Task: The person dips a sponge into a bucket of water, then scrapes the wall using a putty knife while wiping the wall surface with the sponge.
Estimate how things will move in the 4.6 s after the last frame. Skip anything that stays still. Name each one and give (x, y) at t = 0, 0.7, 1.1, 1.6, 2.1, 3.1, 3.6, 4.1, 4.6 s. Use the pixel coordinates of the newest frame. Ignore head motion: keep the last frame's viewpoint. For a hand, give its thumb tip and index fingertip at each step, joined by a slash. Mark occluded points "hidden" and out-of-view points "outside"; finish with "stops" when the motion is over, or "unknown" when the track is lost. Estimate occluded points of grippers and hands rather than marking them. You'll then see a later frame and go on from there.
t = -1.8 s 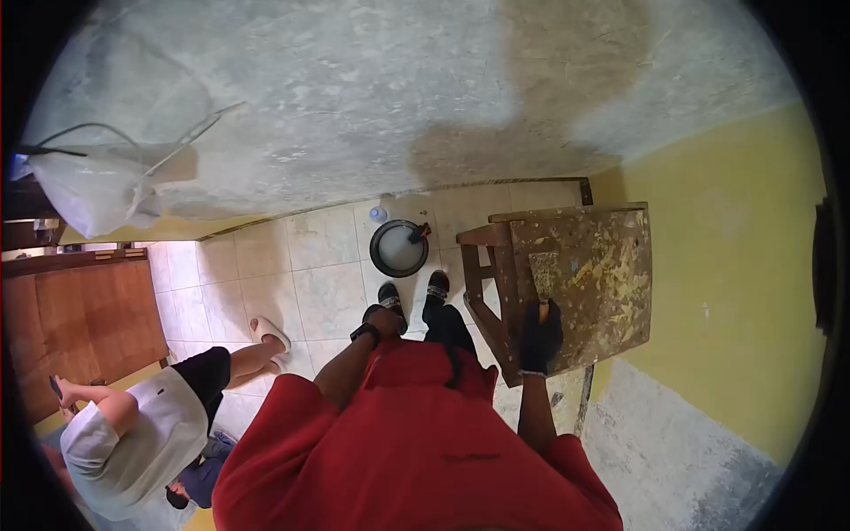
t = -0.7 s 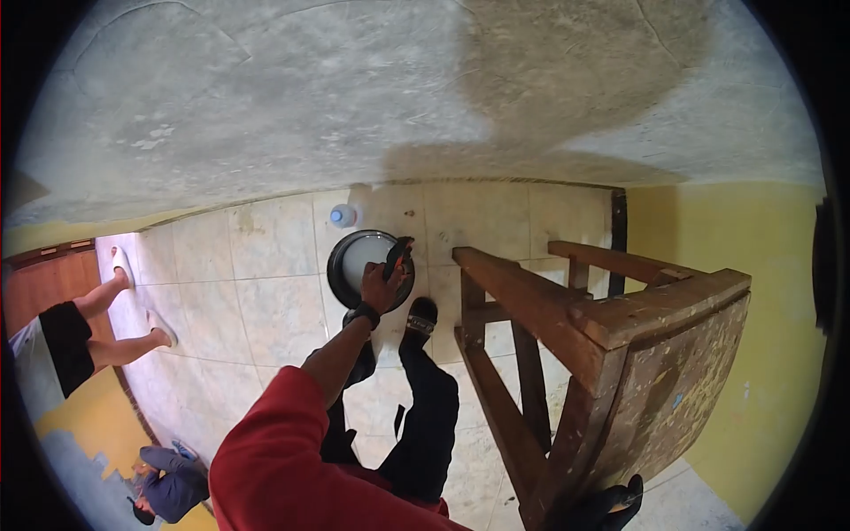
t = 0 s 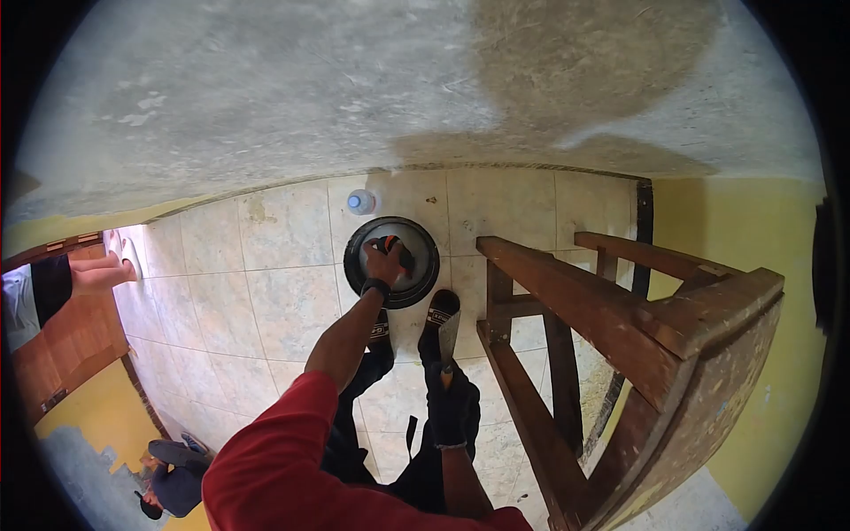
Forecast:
black and orange sponge cloth: (389, 248) (398, 259) (394, 256) (389, 258) (387, 259) (380, 265) (359, 268) (352, 284) outside
putty knife with wooden handle: (448, 361) (469, 362) (463, 359) (463, 359) (457, 374) (449, 417) outside outside (714, 499)
left hand: (400, 242)/(378, 240) (408, 274)/(399, 265) (390, 251)/(395, 249) (394, 254)/(395, 254) (389, 234)/(390, 245) (376, 243)/(384, 253) (361, 251)/(364, 262) (294, 249)/(352, 290) unknown
right hand: (433, 369)/(441, 369) (448, 378)/(457, 376) (445, 373)/(447, 369) (442, 384)/(460, 362) (436, 398)/(445, 388) (429, 436)/(440, 423) outside outside (697, 519)/(708, 498)

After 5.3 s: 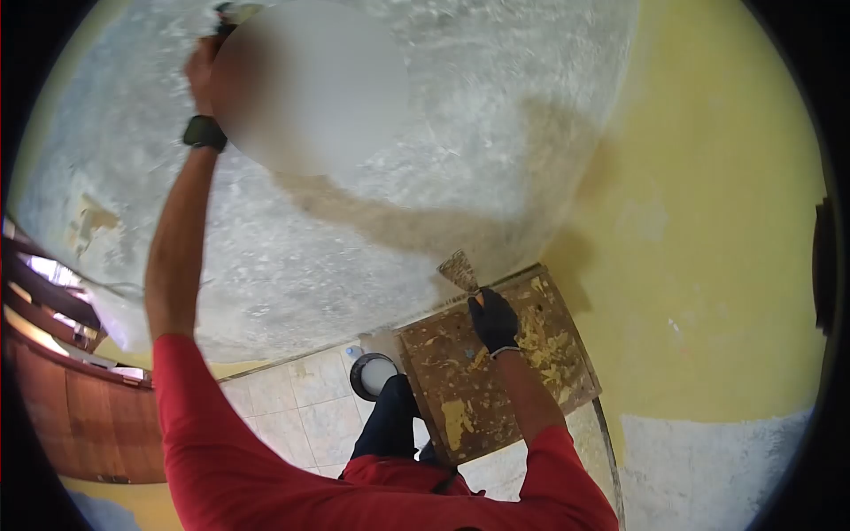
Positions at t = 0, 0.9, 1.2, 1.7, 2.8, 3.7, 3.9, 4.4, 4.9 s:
black and orange sponge cloth: (223, 24) (160, 99) hidden hidden (187, 30) (195, 13) (211, 5) (326, 2) hidden
putty knife with wooden handle: (469, 284) (535, 254) (533, 262) (532, 258) (555, 256) (564, 273) (562, 271) (538, 122) outside
left hand: (261, 47)/(248, 26) (177, 83)/(165, 90) (244, 27)/(215, 21) (230, 41)/(221, 33) (213, 19)/(172, 25) (215, 10)/(198, 21) (230, 9)/(217, 12) (341, 10)/outside unknown
right hand: (473, 298)/(483, 290) (539, 264)/(546, 264) (537, 270)/(542, 275) (538, 269)/(544, 274) (553, 265)/(559, 275) (557, 279)/(560, 293) (557, 276)/(562, 290) (547, 130)/(541, 113) outside

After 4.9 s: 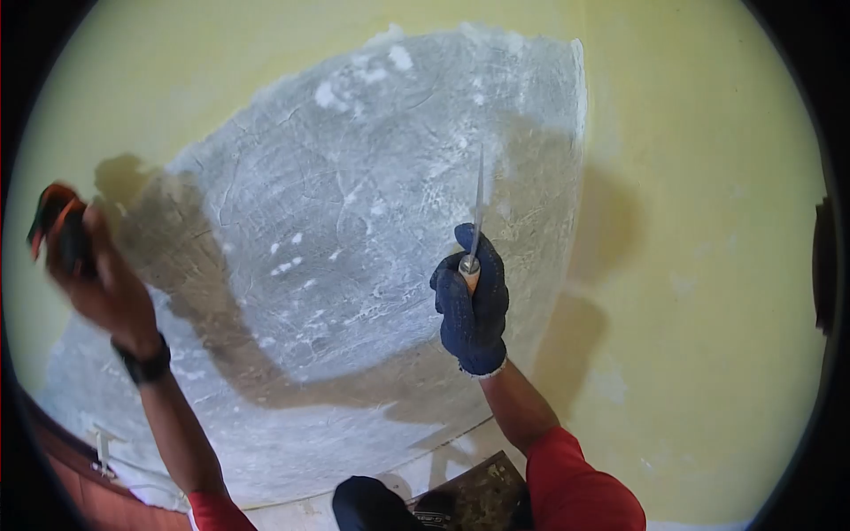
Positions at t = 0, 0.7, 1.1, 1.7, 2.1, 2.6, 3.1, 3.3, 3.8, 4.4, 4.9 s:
black and orange sponge cloth: (64, 228) (571, 30) (45, 266) (572, 34) (55, 277) (46, 292) (554, 8) (544, 12) (43, 320) (130, 151) (101, 174)
putty knife with wooden handle: (474, 239) (701, 238) (584, 220) (656, 219) (567, 219) (567, 214) (673, 226) (654, 222) (545, 202) (536, 195) (560, 209)
left hand: (87, 222)/(74, 219) (578, 64)/(576, 47) (57, 235)/(43, 229) (580, 70)/(585, 49) (69, 276)/(47, 261) (52, 287)/(42, 276) (556, 31)/(559, 8) (544, 39)/(548, 19) (46, 316)/(35, 312) (136, 182)/(119, 141) (109, 170)/(95, 154)
right hand: (446, 277)/(463, 238) (672, 250)/(668, 222) (567, 244)/(560, 217) (633, 255)/(621, 217) (551, 252)/(541, 219) (550, 249)/(538, 216) (658, 249)/(641, 215) (640, 246)/(625, 211) (540, 254)/(540, 213) (523, 244)/(533, 206) (558, 243)/(556, 213)

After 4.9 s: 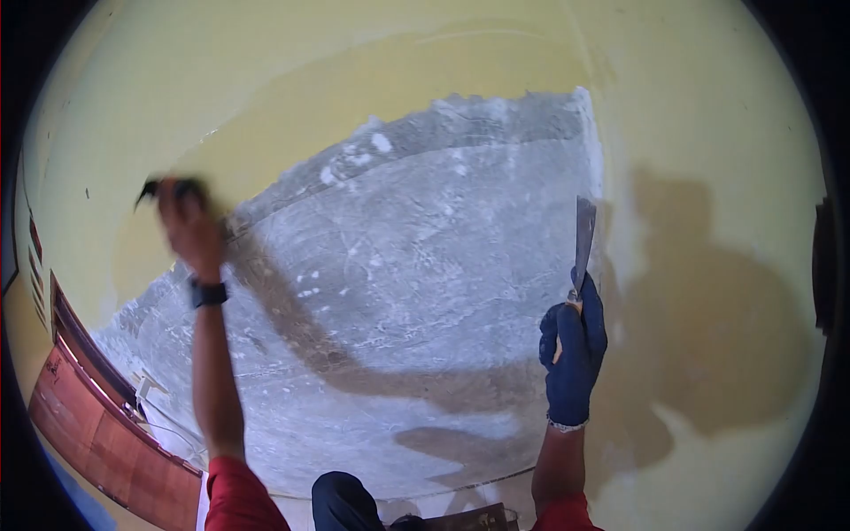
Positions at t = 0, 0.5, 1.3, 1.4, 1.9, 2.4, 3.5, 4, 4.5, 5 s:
black and orange sponge cloth: (181, 195) (541, 19) (126, 305) (142, 303) (454, 463) (451, 478) (329, 90) (327, 92) (320, 96) (293, 99)
putty knife with wooden handle: (579, 271) (632, 276) (570, 262) (575, 259) (605, 149) (598, 115) (611, 128) (559, 122) (564, 111) (570, 110)
left hand: (187, 194)/(176, 180) (564, 41)/(557, 18) (133, 304)/(125, 293) (145, 307)/(134, 295) (455, 453)/(470, 446) (456, 474)/(467, 465) (329, 101)/(343, 59) (329, 102)/(340, 61) (324, 103)/(328, 62) (298, 100)/(287, 62)
right hand: (567, 308)/(578, 274) (609, 315)/(624, 272) (549, 317)/(565, 270) (562, 311)/(579, 269) (611, 202)/(622, 169) (619, 160)/(622, 135) (623, 158)/(625, 143) (562, 174)/(569, 156) (562, 171)/(567, 163) (566, 164)/(572, 162)

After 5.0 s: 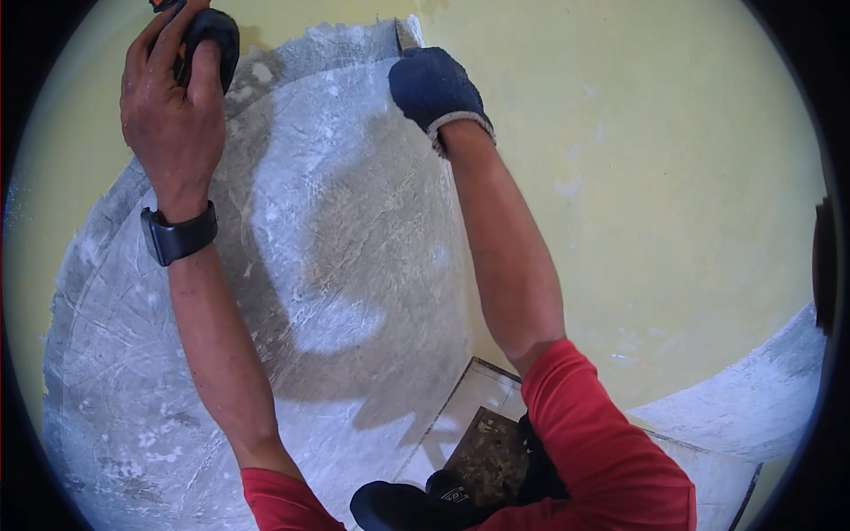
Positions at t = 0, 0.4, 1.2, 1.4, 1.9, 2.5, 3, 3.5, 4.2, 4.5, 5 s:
black and orange sponge cloth: (199, 37) (208, 57) (225, 37) (224, 36) outside (429, 43) (386, 40) (222, 81) (229, 91) (221, 87) (223, 89)
putty knife with wooden handle: (405, 42) (398, 47) (403, 43) (407, 39) (443, 78) (506, 104) (468, 109) (408, 45) (402, 44) (400, 49) (407, 55)
left hand: (203, 39)/outside (205, 44)/(207, 0) (232, 30)/outside (230, 29)/outside outside (416, 46)/(424, 38) (362, 45)/(376, 29) (237, 76)/(218, 50) (240, 89)/(226, 59) (242, 80)/(220, 54) (241, 79)/(223, 54)
right hand: (406, 82)/(409, 80) (433, 97)/(427, 80) (429, 86)/(428, 73) (440, 79)/(435, 65) (461, 114)/(452, 107) (524, 138)/(508, 128) (480, 148)/(474, 125) (416, 92)/(416, 75) (415, 55)/(427, 69) (414, 60)/(423, 74) (425, 61)/(421, 77)

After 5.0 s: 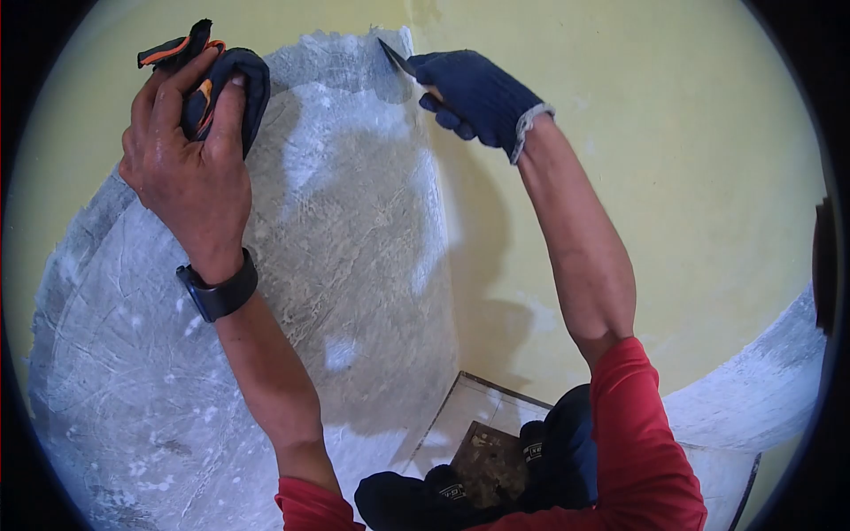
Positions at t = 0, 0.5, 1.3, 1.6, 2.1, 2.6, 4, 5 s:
putty knife with wooden handle: (404, 66) (405, 58) (415, 55) (418, 48) (405, 58) (410, 50) stops
left hand: (235, 83)/(217, 54) (233, 76)/(216, 52) (216, 78)/(205, 46) (228, 76)/(211, 49) (227, 80)/(209, 54) stops
right hand: (422, 73)/(417, 90) (420, 73)/(429, 89) (428, 61)/(438, 77) (423, 73)/(441, 76) (411, 78)/(424, 92) (406, 73)/(426, 80) (418, 71)/(431, 86) (423, 73)/(440, 81)

